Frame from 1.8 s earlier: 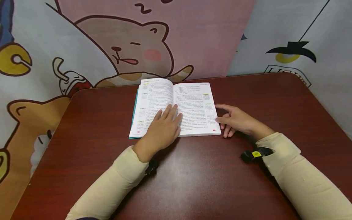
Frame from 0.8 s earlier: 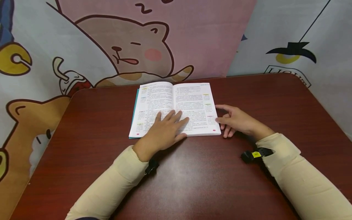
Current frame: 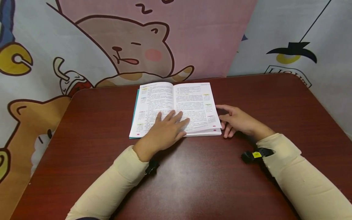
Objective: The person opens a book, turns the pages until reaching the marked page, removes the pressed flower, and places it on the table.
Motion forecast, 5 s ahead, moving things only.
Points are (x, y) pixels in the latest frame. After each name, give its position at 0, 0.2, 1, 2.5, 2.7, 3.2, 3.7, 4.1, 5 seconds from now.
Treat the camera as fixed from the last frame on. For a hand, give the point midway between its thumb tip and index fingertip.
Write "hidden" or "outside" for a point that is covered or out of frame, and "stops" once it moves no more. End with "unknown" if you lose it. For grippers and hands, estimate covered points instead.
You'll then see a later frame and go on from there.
left hand: (191, 126) (191, 126) (192, 127) (194, 119) (195, 117) (192, 116) (190, 115) (189, 120) (187, 119)

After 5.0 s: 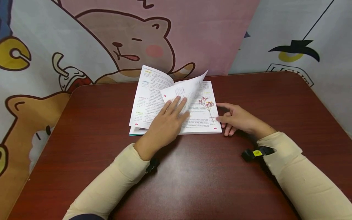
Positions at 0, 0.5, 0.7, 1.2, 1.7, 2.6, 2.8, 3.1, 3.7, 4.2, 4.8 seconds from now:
right hand: (219, 111) (220, 111) (220, 111) (220, 111) (220, 111) (220, 111) (220, 111) (222, 107) (220, 104) (219, 106) (218, 107)

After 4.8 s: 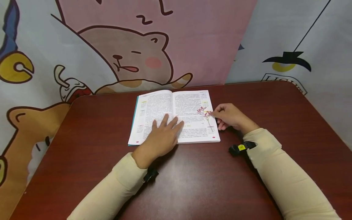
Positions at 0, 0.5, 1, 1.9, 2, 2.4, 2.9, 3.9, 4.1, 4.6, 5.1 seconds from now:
pink pressed flower sprig: (206, 116) (207, 115) (208, 115) (210, 113) (211, 111) (214, 109) (220, 108) (222, 112) stops
right hand: (216, 115) (217, 114) (217, 114) (219, 111) (220, 111) (224, 108) (230, 106) (232, 111) stops

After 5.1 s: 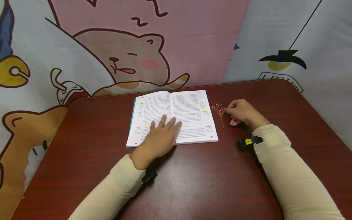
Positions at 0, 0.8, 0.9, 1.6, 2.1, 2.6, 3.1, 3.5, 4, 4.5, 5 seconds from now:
paperback book with teal cover: (172, 118) (172, 118) (172, 118) (172, 118) (172, 118) (172, 118) (172, 118) (172, 116) (176, 114) (185, 115) (192, 114)
right hand: (230, 111) (230, 111) (230, 111) (225, 111) (219, 121) (217, 126) stops

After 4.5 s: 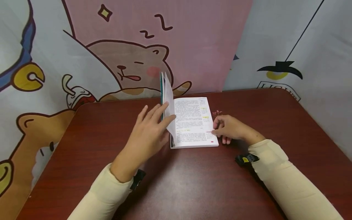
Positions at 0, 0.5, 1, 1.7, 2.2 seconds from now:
paperback book with teal cover: (187, 119) (194, 118) (195, 118) (194, 119) (194, 122)
left hand: (175, 124) (197, 121) (205, 122) (202, 138) (201, 140)
right hand: (218, 131) (218, 132) (223, 126) (225, 122) (225, 119)

